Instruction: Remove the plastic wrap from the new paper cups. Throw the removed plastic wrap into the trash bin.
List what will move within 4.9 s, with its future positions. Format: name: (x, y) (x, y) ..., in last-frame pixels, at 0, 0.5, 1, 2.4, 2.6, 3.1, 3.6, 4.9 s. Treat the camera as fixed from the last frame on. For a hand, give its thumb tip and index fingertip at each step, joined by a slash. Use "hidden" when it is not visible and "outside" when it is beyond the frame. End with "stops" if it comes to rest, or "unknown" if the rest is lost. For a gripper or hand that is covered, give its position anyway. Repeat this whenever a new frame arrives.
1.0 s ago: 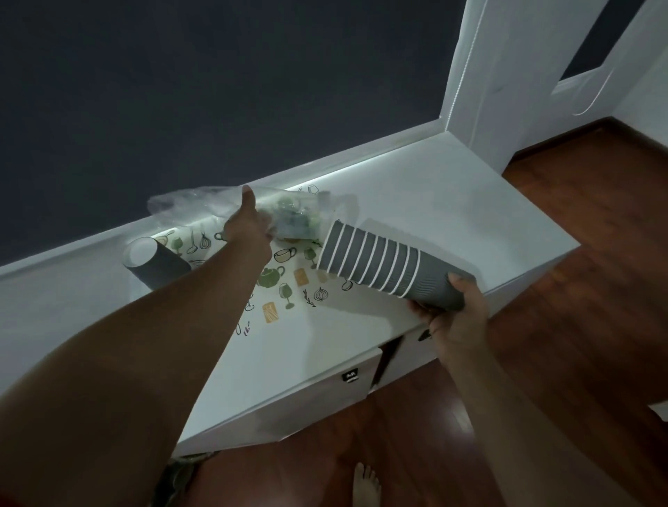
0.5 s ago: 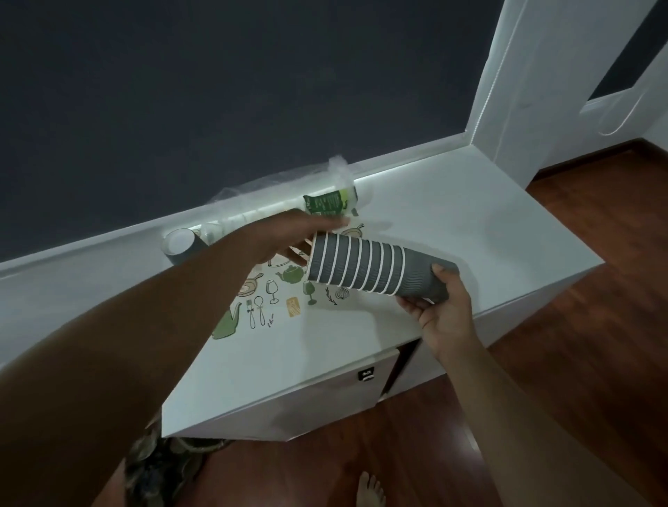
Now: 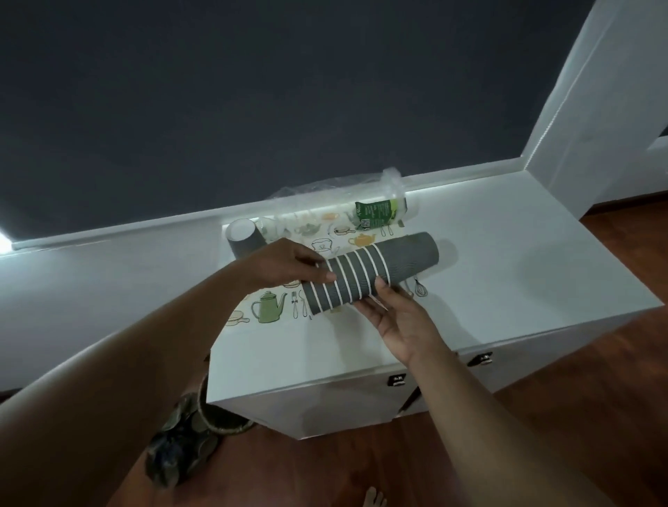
stack of gray paper cups: (371, 271) (271, 190) (230, 187) (228, 219) stops
clear plastic wrap with green label: (342, 205) (342, 205) (342, 205) (342, 205) (342, 205) (354, 214) (385, 240) (408, 239)
left hand: (333, 280)/(326, 266) (245, 249)/(242, 219) (228, 240)/(224, 219) (323, 236)/(320, 255) (320, 219)/(319, 230) (337, 207)/(317, 217) (380, 232)/(366, 239) (381, 234)/(388, 238)
right hand: (370, 283)/(365, 273) (267, 226)/(278, 198) (232, 216)/(239, 181) (402, 227)/(412, 212) (382, 198)/(399, 199) (397, 232)/(397, 237) (433, 239)/(443, 260) (417, 247)/(411, 234)

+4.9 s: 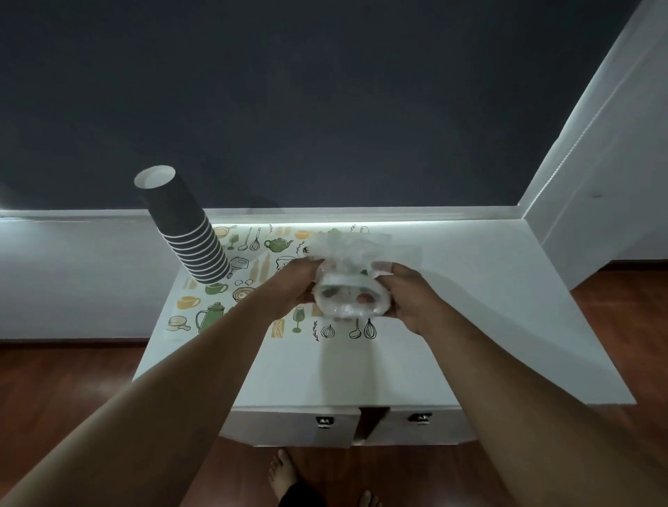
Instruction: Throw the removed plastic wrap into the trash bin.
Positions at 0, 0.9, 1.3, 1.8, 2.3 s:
clear plastic wrap with green label: (351, 280) (319, 283) (198, 321) (20, 345) (86, 339)
left hand: (331, 267)/(341, 272) (282, 289)/(300, 273) (195, 314)/(188, 288) (52, 332)/(47, 340) (103, 337)/(96, 351)
right hand: (365, 289)/(367, 272) (347, 283)/(343, 276) (250, 287)/(244, 294) (83, 331)/(105, 331) (139, 336)/(142, 331)

